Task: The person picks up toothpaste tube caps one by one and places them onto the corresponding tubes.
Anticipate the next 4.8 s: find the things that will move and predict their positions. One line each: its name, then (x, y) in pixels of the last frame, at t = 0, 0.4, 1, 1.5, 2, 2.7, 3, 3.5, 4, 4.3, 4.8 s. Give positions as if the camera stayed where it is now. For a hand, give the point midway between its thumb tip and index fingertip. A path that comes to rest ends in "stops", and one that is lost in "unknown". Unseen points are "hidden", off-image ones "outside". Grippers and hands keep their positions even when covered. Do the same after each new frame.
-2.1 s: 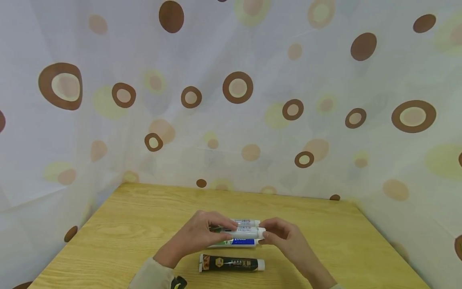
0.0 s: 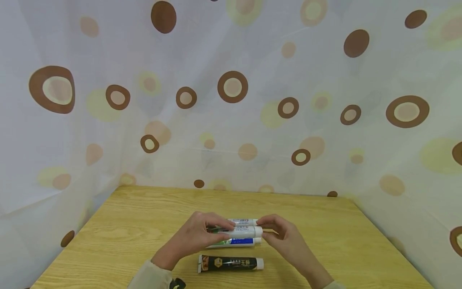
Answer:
white and green toothpaste tube: (235, 232) (234, 232) (234, 232) (235, 232) (235, 232) (236, 233) (235, 234) (236, 237) (236, 246) (237, 257) (236, 272)
small white toothpaste cap: (258, 232) (259, 232) (259, 231) (260, 231) (259, 232) (260, 232) (260, 232) (260, 236) (261, 241) (261, 252) (262, 271)
left hand: (238, 230) (238, 229) (239, 230) (239, 230) (238, 229) (239, 230) (239, 231) (240, 233) (236, 247) (235, 258) (235, 272)
right hand: (263, 223) (264, 223) (261, 225) (263, 223) (263, 226) (263, 225) (262, 225) (262, 229) (262, 235) (262, 244) (262, 260)

